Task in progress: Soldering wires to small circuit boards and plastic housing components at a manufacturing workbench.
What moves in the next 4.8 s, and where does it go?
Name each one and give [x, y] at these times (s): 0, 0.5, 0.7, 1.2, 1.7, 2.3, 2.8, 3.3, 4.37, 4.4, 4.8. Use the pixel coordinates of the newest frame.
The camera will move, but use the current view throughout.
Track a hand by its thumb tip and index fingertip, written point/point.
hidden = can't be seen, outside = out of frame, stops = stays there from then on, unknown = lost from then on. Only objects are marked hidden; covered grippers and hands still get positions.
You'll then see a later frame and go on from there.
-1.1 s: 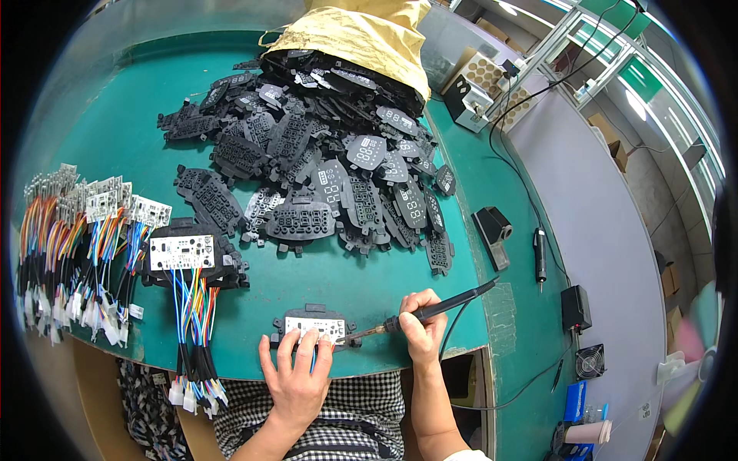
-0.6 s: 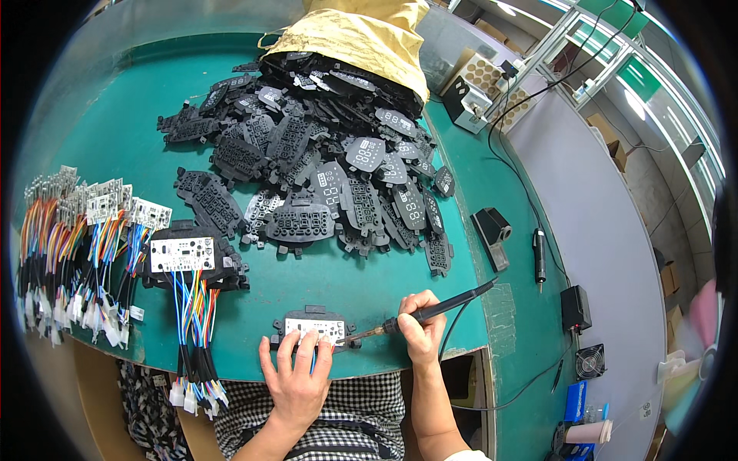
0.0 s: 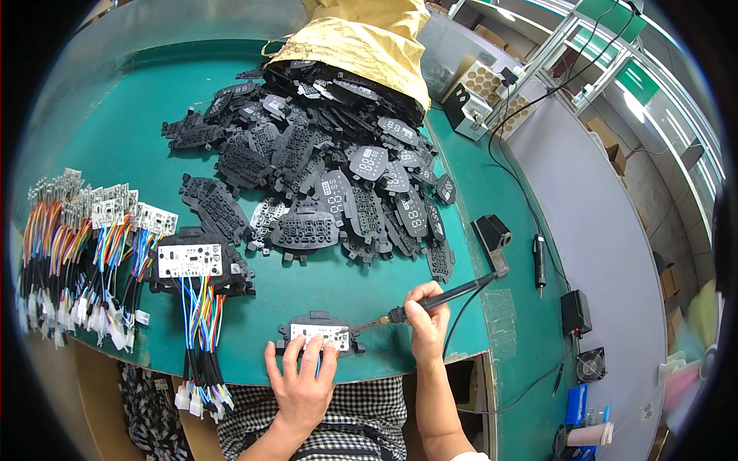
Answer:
black soldering iron: [429, 303] [414, 298] [413, 299] [414, 301] [419, 305] [384, 295] [381, 296] [380, 297] [401, 302] [404, 302] [392, 303]
left hand: [327, 363]/[328, 352] [331, 366]/[327, 352] [330, 367]/[327, 352] [329, 370]/[327, 353] [327, 370]/[328, 352] [324, 370]/[329, 351] [325, 370]/[329, 351] [328, 362]/[329, 353] [331, 370]/[327, 351] [333, 371]/[327, 350] [290, 347]/[294, 343]
right hand: [410, 304]/[417, 302] [394, 299]/[400, 296] [394, 300]/[400, 297] [393, 303]/[400, 298] [395, 307]/[403, 301] [357, 299]/[366, 295] [354, 301]/[362, 296] [352, 302]/[361, 299] [373, 304]/[382, 300] [380, 303]/[389, 299] [367, 304]/[375, 302]

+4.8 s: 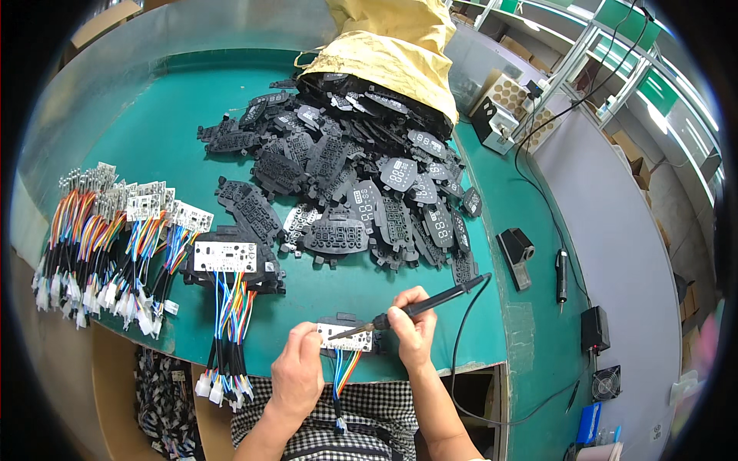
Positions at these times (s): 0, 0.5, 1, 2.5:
black soldering iron: [415, 309] [405, 311] [404, 310] [440, 306]
right hand: [391, 309]/[399, 308] [378, 315]/[387, 310] [379, 314]/[388, 309] [437, 300]/[443, 299]

